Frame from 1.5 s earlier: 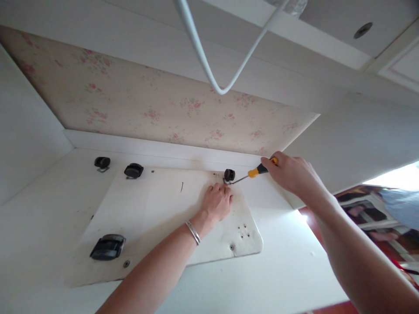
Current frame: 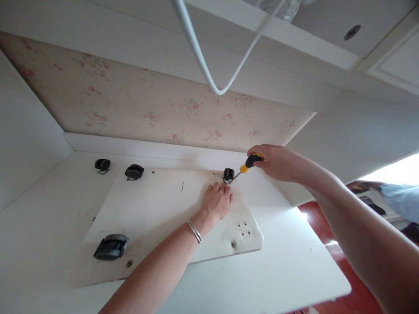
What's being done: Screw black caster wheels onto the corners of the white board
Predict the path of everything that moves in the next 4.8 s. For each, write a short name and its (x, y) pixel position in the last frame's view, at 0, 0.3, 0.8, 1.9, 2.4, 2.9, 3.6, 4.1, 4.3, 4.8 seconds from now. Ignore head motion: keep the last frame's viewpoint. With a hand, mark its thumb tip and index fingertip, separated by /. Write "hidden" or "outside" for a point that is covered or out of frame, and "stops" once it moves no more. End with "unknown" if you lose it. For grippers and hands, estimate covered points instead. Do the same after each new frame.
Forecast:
right hand: (257, 161)/(248, 158) (247, 157)/(251, 157) (246, 155)/(252, 154) (250, 153)/(255, 154) (248, 158)/(249, 155) (246, 154)/(252, 154) (246, 156)/(255, 156) (244, 159)/(246, 150) (246, 155)/(255, 154) (244, 158)/(245, 153)

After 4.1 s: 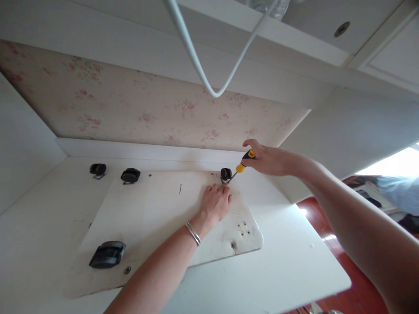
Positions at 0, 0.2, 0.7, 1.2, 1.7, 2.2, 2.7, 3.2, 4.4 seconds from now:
right hand: (241, 159)/(243, 149) (243, 154)/(252, 153) (241, 158)/(242, 152) (243, 155)/(255, 155) (243, 162)/(242, 152) (243, 159)/(251, 157) (241, 156)/(254, 156) (241, 161)/(243, 157) (238, 162)/(247, 157)

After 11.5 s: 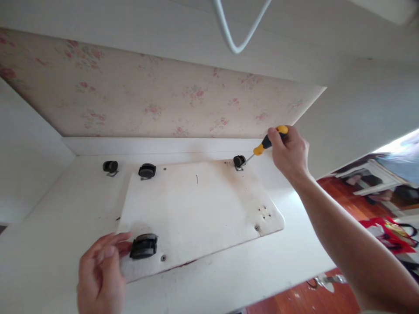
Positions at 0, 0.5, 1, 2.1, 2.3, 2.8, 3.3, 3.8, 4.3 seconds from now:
yellow and black screwdriver: (262, 147) (262, 147) (259, 149) (255, 152) (255, 152) (255, 153) (253, 153) (252, 150) (248, 149)
right hand: (271, 129)/(273, 133) (272, 129)/(273, 135) (267, 132)/(269, 137) (261, 139)/(264, 140) (260, 142)/(262, 142) (262, 144)/(263, 143) (259, 144)/(259, 136) (256, 134)/(257, 137) (247, 139)/(240, 130)

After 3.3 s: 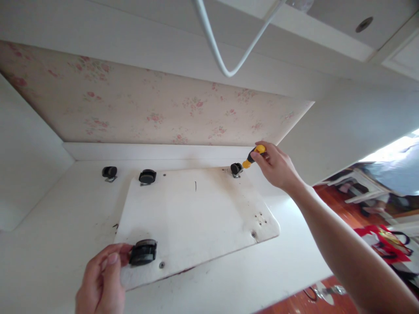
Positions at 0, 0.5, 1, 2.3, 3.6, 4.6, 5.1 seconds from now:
right hand: (254, 154)/(254, 146) (251, 144)/(253, 147) (243, 148)/(237, 140) (249, 143)/(240, 135) (242, 149)/(241, 140) (244, 151)/(240, 145) (242, 149)/(245, 145)

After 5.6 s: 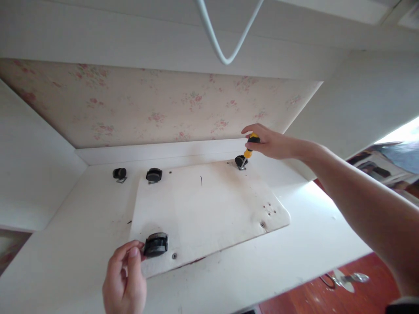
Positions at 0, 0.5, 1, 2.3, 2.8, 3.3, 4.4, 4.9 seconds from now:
yellow and black screwdriver: (249, 151) (249, 150) (249, 152) (247, 152) (248, 152) (272, 162) (259, 216) (253, 216)
left hand: (136, 250)/(135, 244) (135, 250)/(135, 244) (110, 258)/(110, 250) (124, 225)/(131, 221) (128, 223)/(132, 223) (123, 226)/(125, 222) (115, 239)/(118, 233) (115, 235)/(126, 227)
right hand: (246, 143)/(243, 136) (246, 144)/(249, 137) (249, 151)/(249, 138) (241, 149)/(252, 138) (241, 147)/(252, 136) (272, 159)/(285, 152) (263, 219)/(273, 209) (255, 222)/(267, 209)

